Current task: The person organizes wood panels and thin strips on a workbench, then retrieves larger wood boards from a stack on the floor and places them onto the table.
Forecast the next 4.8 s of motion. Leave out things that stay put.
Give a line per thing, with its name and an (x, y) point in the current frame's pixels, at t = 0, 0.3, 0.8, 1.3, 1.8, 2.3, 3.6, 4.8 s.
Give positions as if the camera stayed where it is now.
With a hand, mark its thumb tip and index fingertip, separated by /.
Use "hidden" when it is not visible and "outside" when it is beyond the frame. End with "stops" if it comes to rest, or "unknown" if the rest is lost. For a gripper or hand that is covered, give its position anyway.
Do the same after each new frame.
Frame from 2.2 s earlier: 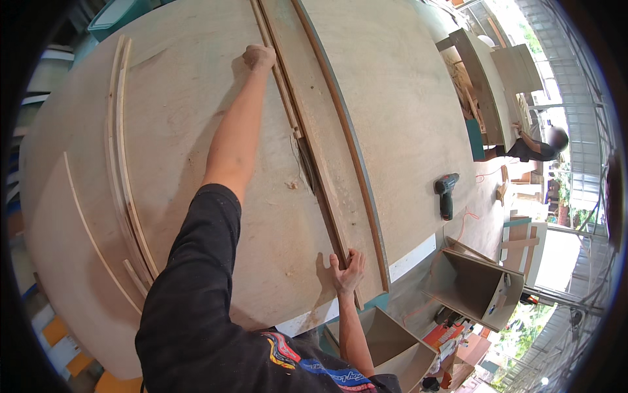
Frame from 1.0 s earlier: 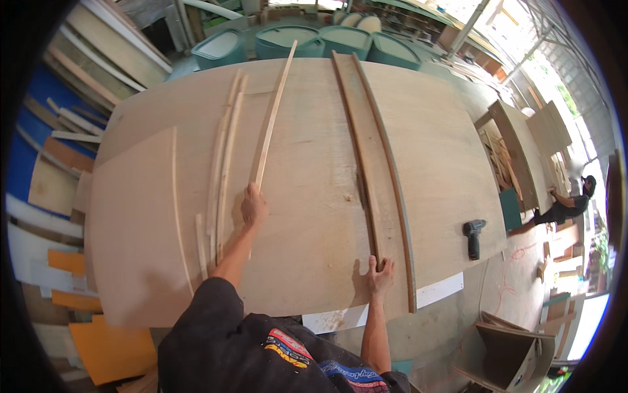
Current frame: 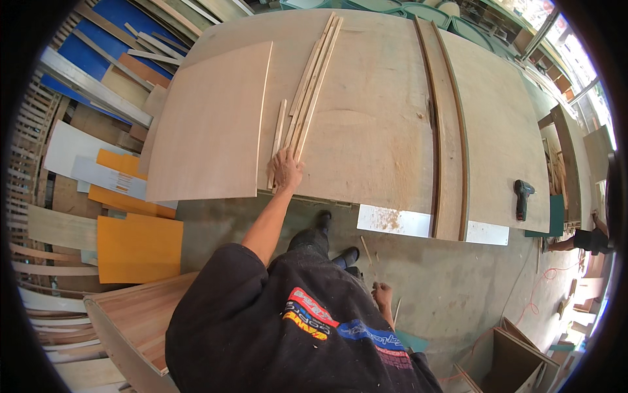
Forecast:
long thin wood strip: (317, 86) (307, 87) (302, 101) (302, 101) (302, 101) (302, 101) hidden hidden
bundle of long wood strips: (308, 86) (302, 87) (297, 101) (297, 101) (297, 101) (297, 101) (299, 77) (298, 70)
short wood strip: (278, 140) (280, 138) (280, 146) (282, 156) (280, 155) (274, 148) (277, 119) (278, 110)
left hand: (300, 162)/(291, 149) (295, 162)/(287, 150) (281, 155)/(275, 149) (281, 161)/(280, 160) (277, 159)/(276, 157) (276, 155)/(271, 152) (292, 132)/(291, 119) (291, 134)/(290, 118)
right hand: (375, 282)/(373, 288) (371, 309)/(371, 312) (354, 270)/(353, 273) (344, 300)/(344, 304) (342, 297)/(342, 303) (343, 294)/(342, 295) (347, 300)/(344, 300) (334, 253)/(332, 256)

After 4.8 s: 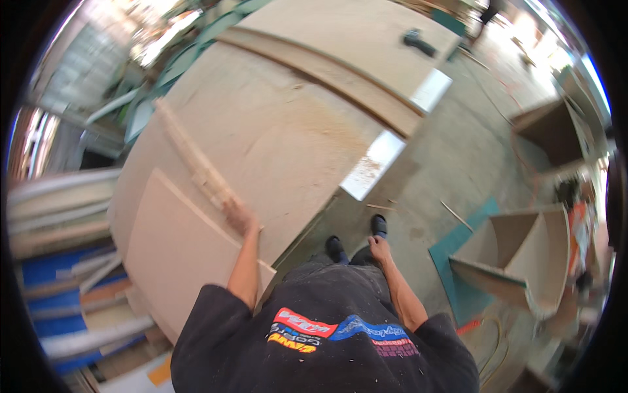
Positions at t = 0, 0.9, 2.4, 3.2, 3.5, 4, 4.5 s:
left hand: (243, 204)/(230, 197) (282, 286)/(284, 284) outside outside outside outside outside
right hand: (369, 236)/(371, 240) (347, 229)/(345, 226) (256, 349)/(254, 342) outside outside outside outside

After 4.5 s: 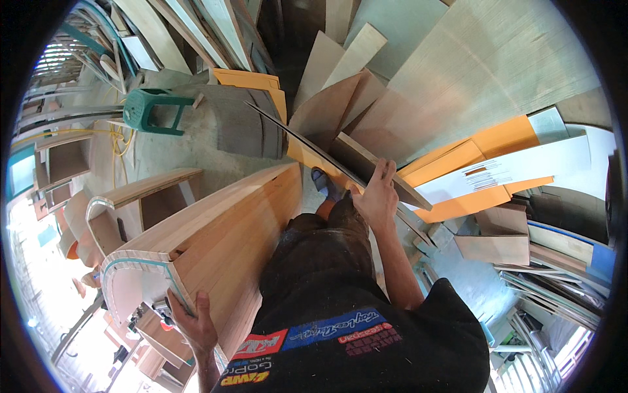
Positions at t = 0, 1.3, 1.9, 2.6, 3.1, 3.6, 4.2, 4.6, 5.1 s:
plywood board with end batten: (378, 172) (371, 149) (403, 114) (401, 117) (395, 143) (356, 198) (351, 192) (355, 176) (406, 179)
large orange laminate panel: (329, 167) (346, 137) (346, 137) (346, 137) (351, 161) (301, 200) stops
left hand: (199, 292)/(175, 282) (207, 289)/(192, 287) (204, 293)/(177, 288) (192, 286)/(166, 282) (188, 285)/(163, 281) (193, 288)/(167, 282) (198, 290)/(181, 285) (200, 290)/(183, 286) (206, 288)/(189, 283)
right hand: (357, 186)/(385, 161) (383, 147)/(392, 142) (403, 111)/(408, 103) (396, 114)/(409, 101) (379, 138)/(396, 124) (344, 198)/(350, 187) (347, 198)/(356, 193) (363, 184)/(368, 168) (449, 198)/(456, 177)

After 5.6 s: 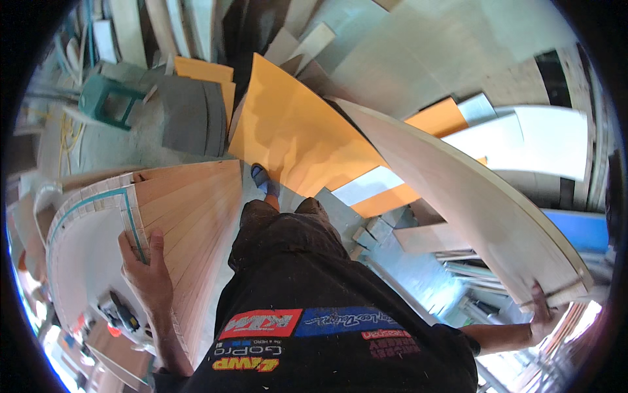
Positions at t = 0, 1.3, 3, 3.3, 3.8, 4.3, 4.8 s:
plywood board with end batten: (476, 201) (379, 366) outside outside outside stops
left hand: (154, 231)/(136, 230) (371, 327)/(382, 313) outside outside outside outside/(262, 387) outside
right hand: (543, 289)/(563, 277) outside/(393, 392) (200, 356)/(212, 345) (186, 383)/(187, 372) outside/(159, 386) outside/(164, 392) outside

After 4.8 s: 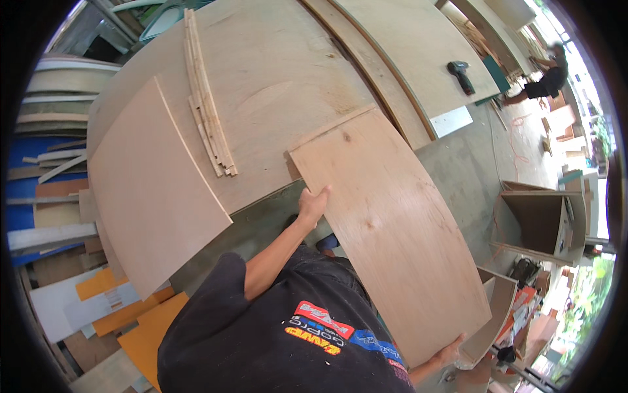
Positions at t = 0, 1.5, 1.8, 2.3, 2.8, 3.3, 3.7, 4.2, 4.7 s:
plywood board with end batten: (397, 224) (376, 205) (369, 192) (360, 163) (355, 155) (349, 142) (344, 135) (338, 125) (332, 112)
left hand: (327, 188)/(321, 190) (332, 174)/(312, 182) (325, 158)/(306, 165) (306, 126)/(290, 133) (301, 116)/(286, 123) (296, 100)/(280, 109) (289, 92)/(275, 100) (282, 81)/(267, 87) (275, 66)/(260, 73)
right hand: (462, 335)/(453, 338) (434, 307)/(421, 312) (429, 295)/(416, 299) (423, 271)/(405, 278) (420, 264)/(406, 275) (416, 251)/(402, 261) (409, 239)/(396, 253) (403, 225)/(391, 240) (394, 204)/(383, 223)

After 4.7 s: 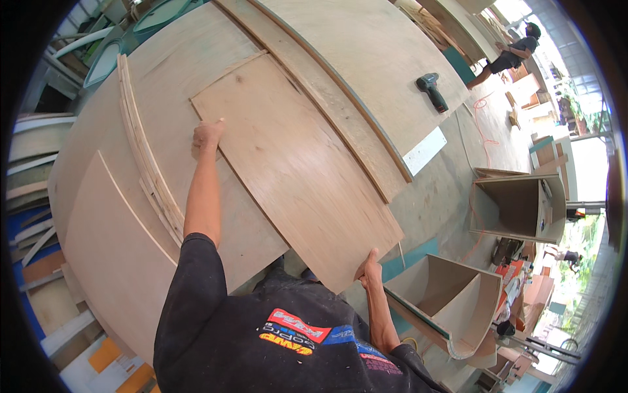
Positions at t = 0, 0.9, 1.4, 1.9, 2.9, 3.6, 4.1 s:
plywood board with end batten: (296, 167) (292, 157) (290, 156) (276, 161) (265, 122) (249, 105) (241, 89)
left hand: (223, 120)/(208, 130) (211, 97)/(201, 112) (238, 144)/(228, 157) (220, 184)/(219, 166) (229, 129)/(206, 136) (215, 107)/(197, 116) (204, 93)/(187, 101)
right hand: (374, 248)/(365, 262) (355, 223)/(342, 239) (344, 216)/(338, 230) (342, 225)/(342, 237) (325, 194)/(335, 212) (308, 169)/(320, 189) (290, 147)/(302, 169)

